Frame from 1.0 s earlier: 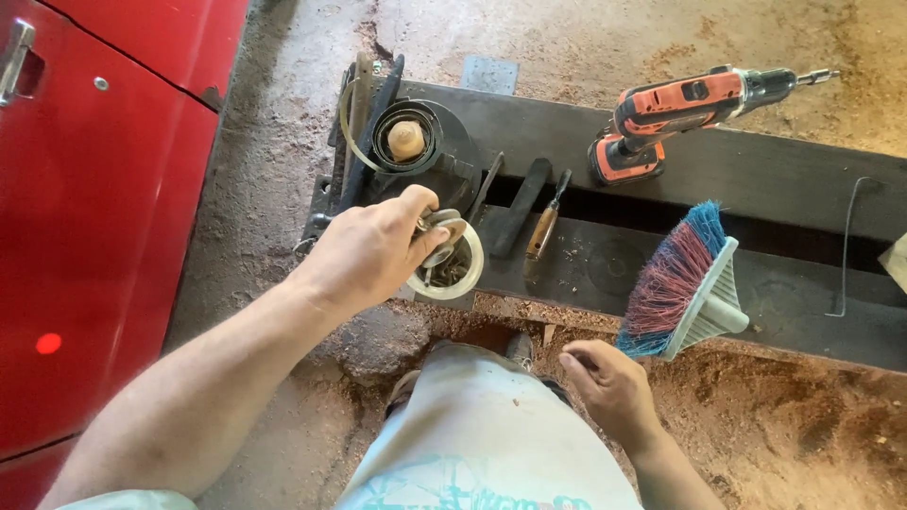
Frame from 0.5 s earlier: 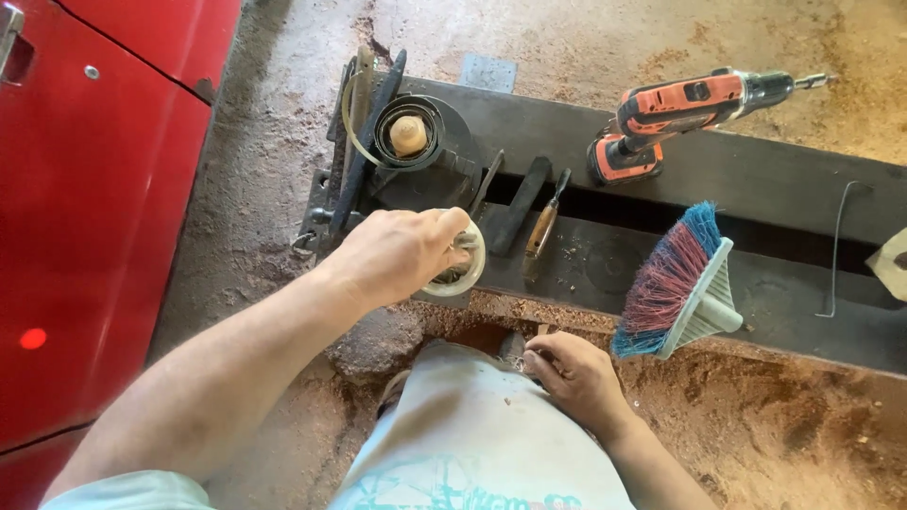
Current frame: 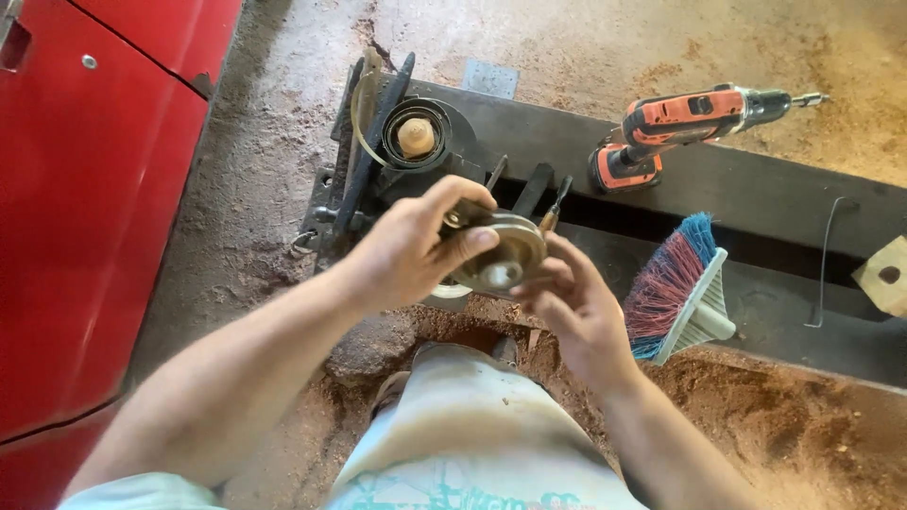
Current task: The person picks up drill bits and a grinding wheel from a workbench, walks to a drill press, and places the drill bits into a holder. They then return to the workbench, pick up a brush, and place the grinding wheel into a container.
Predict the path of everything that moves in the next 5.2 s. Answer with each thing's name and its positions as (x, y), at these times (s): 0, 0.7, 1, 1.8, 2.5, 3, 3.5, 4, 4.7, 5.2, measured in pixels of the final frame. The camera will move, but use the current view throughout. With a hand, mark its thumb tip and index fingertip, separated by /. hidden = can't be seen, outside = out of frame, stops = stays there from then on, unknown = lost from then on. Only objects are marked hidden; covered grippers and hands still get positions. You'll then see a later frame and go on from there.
round metal pulley wheel: (500, 255) (539, 248) (532, 249) (426, 256) (431, 255) (457, 232) (396, 215) (297, 275) (269, 308) (303, 325)
small metal coil spring: hidden (431, 210) hidden hidden hidden hidden (433, 251) (433, 251) (415, 250) (433, 260)
left hand: (487, 238)/(488, 213) (456, 205)/(461, 188) (458, 218)/(459, 187) (395, 291)/(383, 254) (410, 275)/(396, 241) (442, 248)/(446, 221) (378, 227)/(363, 193) (273, 290)/(254, 265) (248, 320)/(233, 297) (284, 324)/(281, 301)
right hand: (531, 298)/(538, 243) (568, 265)/(561, 252) (558, 269)/(555, 253) (437, 277)/(445, 236) (494, 278)/(496, 258) (513, 303)/(505, 292) (465, 284)/(471, 237) (438, 257)/(457, 246) (435, 252)/(432, 247) (451, 224)/(453, 274)

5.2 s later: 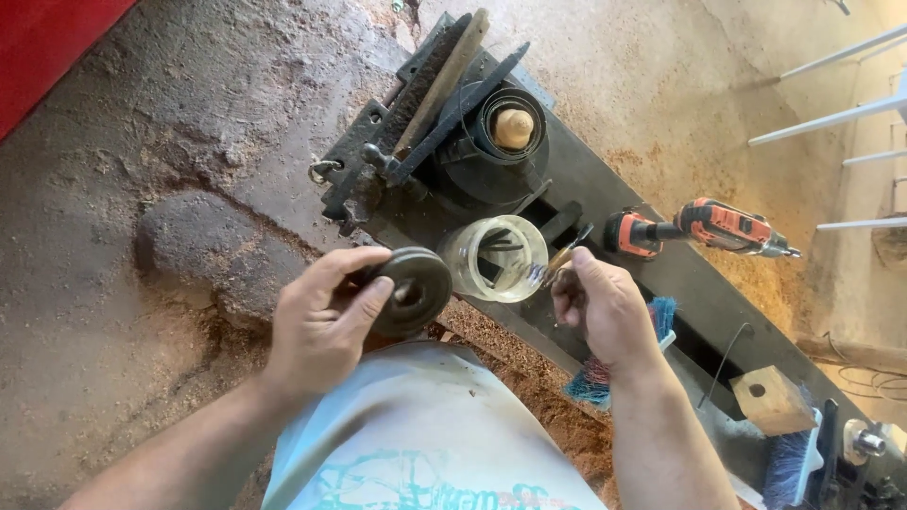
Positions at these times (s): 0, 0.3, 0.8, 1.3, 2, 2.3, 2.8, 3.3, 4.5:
round metal pulley wheel: (407, 292) (450, 316) (448, 300) (471, 293) (420, 287) (416, 285) (414, 279) (427, 283) (516, 259)
small metal coil spring: (540, 273) (553, 271) (546, 263) (538, 255) (523, 253) (519, 249) (523, 255) (549, 263) hidden
left hand: (384, 283)/(389, 256) (446, 289)/(452, 264) (434, 278)/(436, 256) (449, 274)/(454, 246) (398, 270)/(400, 247) (395, 269)/(397, 246) (394, 265)/(396, 243) (407, 267)/(412, 244) (514, 249)/(497, 220)
right hand: (577, 249)/(553, 294) (565, 272)/(553, 269) (521, 282)/(537, 241) (516, 294)/(513, 280) (518, 272)/(529, 238) (536, 252)/(543, 231) (536, 268)/(541, 250) (537, 268)/(551, 240) (523, 318)/(553, 270)

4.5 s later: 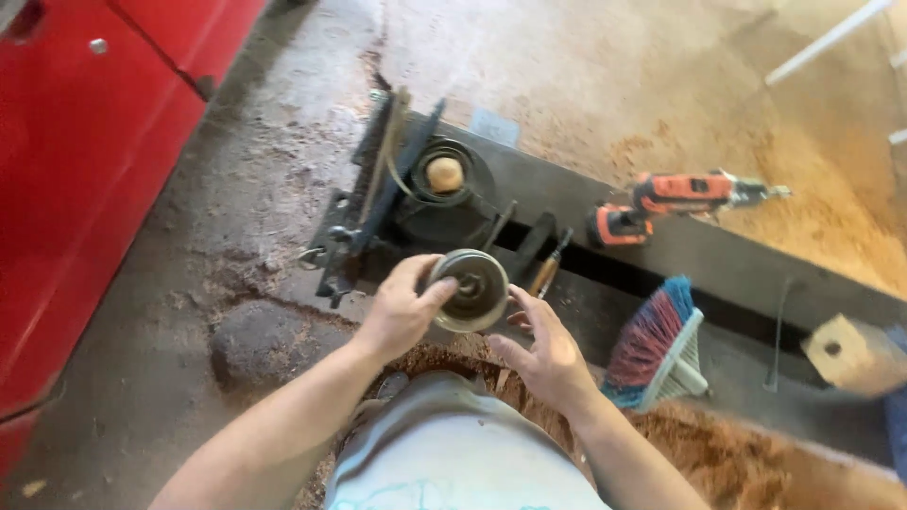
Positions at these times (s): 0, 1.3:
round metal pulley wheel: (468, 289) (439, 340)
left hand: (457, 281)/(446, 259) (389, 369)/(422, 317)
right hand: (490, 341)/(512, 288) (474, 361)/(479, 326)

